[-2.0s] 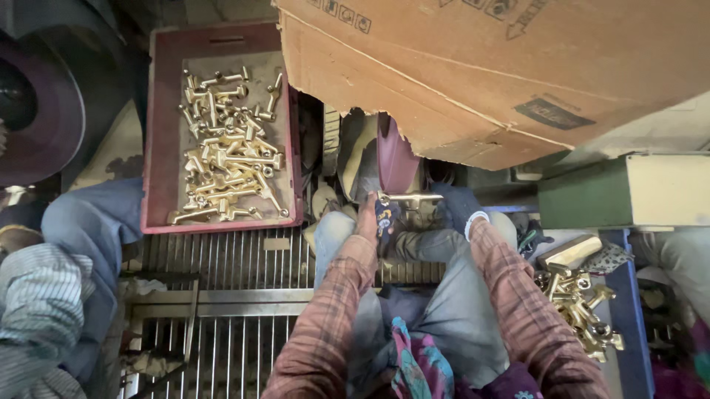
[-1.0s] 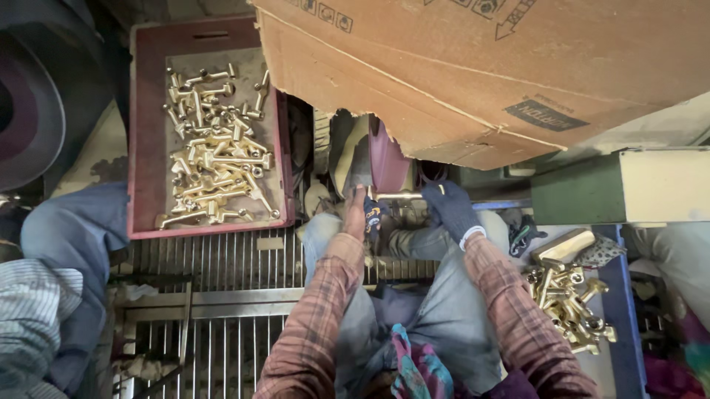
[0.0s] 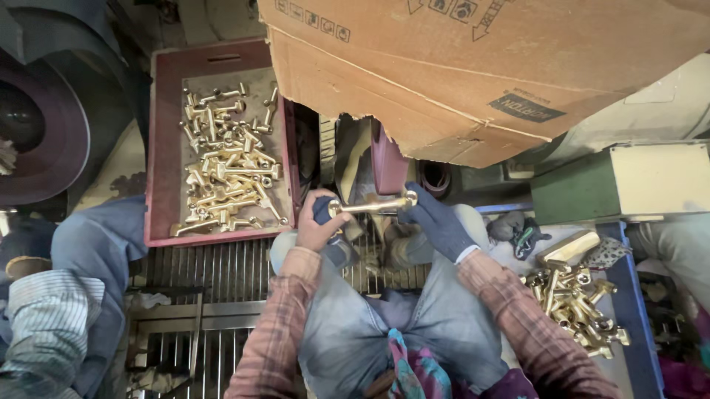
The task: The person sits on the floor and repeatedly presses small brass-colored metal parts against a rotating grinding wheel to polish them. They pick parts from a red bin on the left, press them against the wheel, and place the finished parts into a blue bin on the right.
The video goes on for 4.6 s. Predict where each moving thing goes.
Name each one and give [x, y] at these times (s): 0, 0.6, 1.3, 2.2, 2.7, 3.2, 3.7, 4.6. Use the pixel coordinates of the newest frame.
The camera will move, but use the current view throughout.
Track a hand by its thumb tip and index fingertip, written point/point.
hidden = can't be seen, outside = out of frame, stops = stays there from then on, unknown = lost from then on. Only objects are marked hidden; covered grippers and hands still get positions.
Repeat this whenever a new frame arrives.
brass faucet body: [373, 205] [368, 201] [372, 199] [368, 196] [380, 230] [412, 273] [410, 231] [402, 196]
dark blue cloth pad: [325, 213] [325, 205] [329, 210] [328, 214] [335, 249] [338, 278] [359, 238] [379, 219]
left hand: [349, 217]/[333, 198] [344, 203]/[331, 192] [339, 193]/[334, 192] [332, 182]/[336, 195] [346, 245]/[334, 235] [326, 258]/[333, 254] [360, 217]/[368, 219] [363, 189]/[357, 192]
right hand: [414, 208]/[411, 187] [404, 200]/[405, 186] [404, 194]/[397, 189] [401, 194]/[392, 196] [425, 217]/[419, 211] [408, 313]/[402, 285] [440, 238]/[440, 219] [422, 188]/[423, 192]

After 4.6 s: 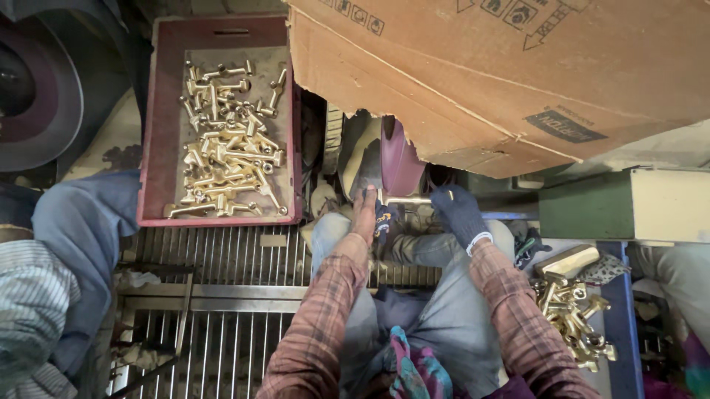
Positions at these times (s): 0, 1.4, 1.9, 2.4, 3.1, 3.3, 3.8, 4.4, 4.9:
brass faucet body: [410, 199] [414, 202] [409, 200] [419, 206] [410, 211] [395, 226] [376, 202] [376, 203] [377, 209]
dark blue cloth pad: [383, 219] [376, 219] [374, 217] [374, 220] [371, 222] [344, 229] [331, 205] [334, 217] [331, 215]
left hand: [370, 187]/[362, 188] [367, 189]/[370, 190] [365, 187]/[382, 199] [365, 195]/[369, 192] [377, 205]/[374, 201] [361, 232]/[351, 213] [345, 198]/[338, 189] [340, 184]/[337, 193] [344, 210]/[338, 196]
right hand: [435, 195]/[435, 199] [436, 203]/[439, 195] [431, 190]/[430, 202] [442, 213]/[452, 195] [444, 207]/[437, 209] [445, 236]/[434, 219] [416, 208]/[411, 196] [416, 198]/[408, 208] [423, 220]/[415, 205]

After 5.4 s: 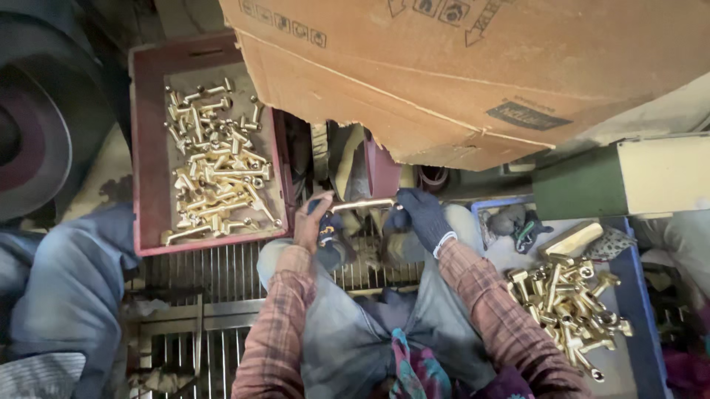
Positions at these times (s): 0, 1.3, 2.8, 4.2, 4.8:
brass faucet body: [363, 204] [435, 266] [450, 287] [427, 257] [397, 219]
dark blue cloth pad: [325, 224] [349, 284] [355, 268] [362, 264] [352, 231]
left hand: [328, 200]/[330, 196] [360, 279]/[352, 263] [350, 253]/[352, 245] [360, 245]/[374, 244] [341, 203]/[352, 207]
right hand: [400, 193]/[393, 198] [448, 265]/[439, 249] [463, 235]/[453, 218] [467, 256]/[457, 241] [426, 222]/[426, 204]

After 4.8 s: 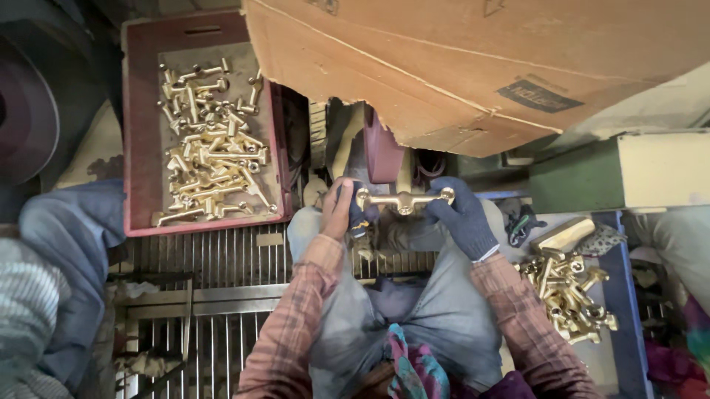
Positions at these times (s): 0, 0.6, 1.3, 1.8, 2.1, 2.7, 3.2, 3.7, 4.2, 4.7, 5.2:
brass faucet body: [405, 199] [407, 185] [405, 186] [412, 188] [405, 184] [399, 198] [367, 184] [360, 188] [356, 191] [362, 191] [363, 193]
dark blue cloth pad: [358, 211] [368, 204] [374, 208] [368, 206] [370, 201] [347, 207] [320, 192] [323, 198] [320, 204] [319, 197] [323, 204]
left hand: [348, 182]/[359, 187] [353, 174]/[348, 173] [356, 176]/[354, 181] [352, 177]/[359, 181] [353, 168]/[361, 169] [362, 207]/[351, 190] [340, 189]/[324, 178] [331, 176]/[327, 183] [323, 175]/[322, 181] [329, 182]/[328, 179] [329, 180]/[328, 190]
right hand: [435, 204]/[435, 186] [425, 175]/[425, 173] [422, 168]/[424, 183] [437, 185]/[440, 168] [426, 171]/[426, 172] [442, 195]/[431, 187] [408, 189]/[403, 176] [404, 181]/[396, 180] [406, 186]/[399, 186] [406, 185]/[397, 178] [401, 181]/[396, 198]

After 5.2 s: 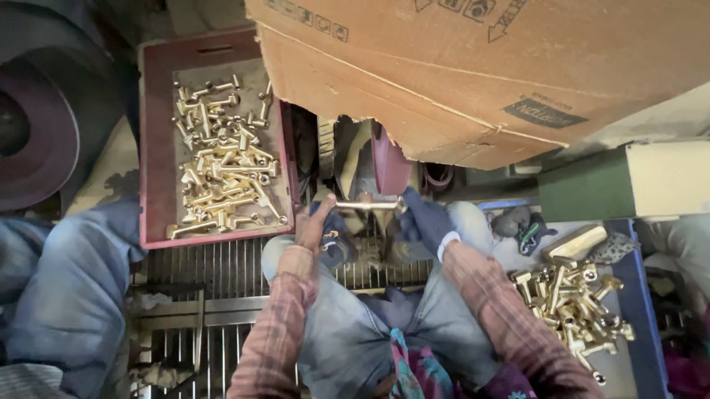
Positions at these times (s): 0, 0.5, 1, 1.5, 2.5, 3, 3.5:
brass faucet body: [367, 205] [237, 177] [230, 185] stops
dark blue cloth pad: [328, 222] [276, 234] [383, 293] [423, 319] [460, 312] [331, 253] [330, 304]
left hand: [333, 197]/[333, 207] [259, 220]/[255, 210] [346, 286]/[346, 266] [398, 302]/[409, 292] [473, 337]/[455, 287] [341, 265]/[324, 248] [339, 320]/[334, 286]
right hand: [406, 197]/[401, 213] [381, 266]/[374, 263] [416, 289]/[405, 277] [457, 294]/[442, 282] [481, 317]/[473, 266] [542, 293]/[548, 273] [542, 348]/[542, 337]

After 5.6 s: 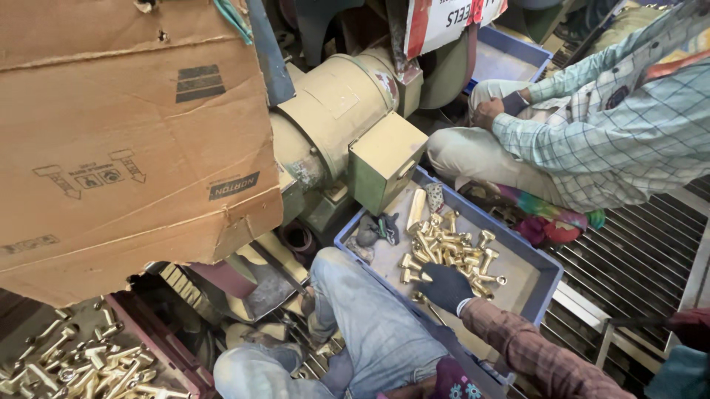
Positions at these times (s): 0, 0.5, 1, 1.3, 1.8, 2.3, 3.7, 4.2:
brass faucet body: [422, 277] [321, 314] [262, 351] [250, 344] [241, 333] [236, 333] [230, 323] [232, 324]
dark blue cloth pad: hidden outside outside outside outside outside [215, 365] [215, 368]
right hand: [418, 283]/[423, 274] [340, 312]/[339, 297] [282, 332]/[278, 326] [270, 326]/[267, 319] [258, 307]/[255, 307] [254, 309]/[251, 306] [237, 302]/[239, 300] [248, 312]/[243, 297]

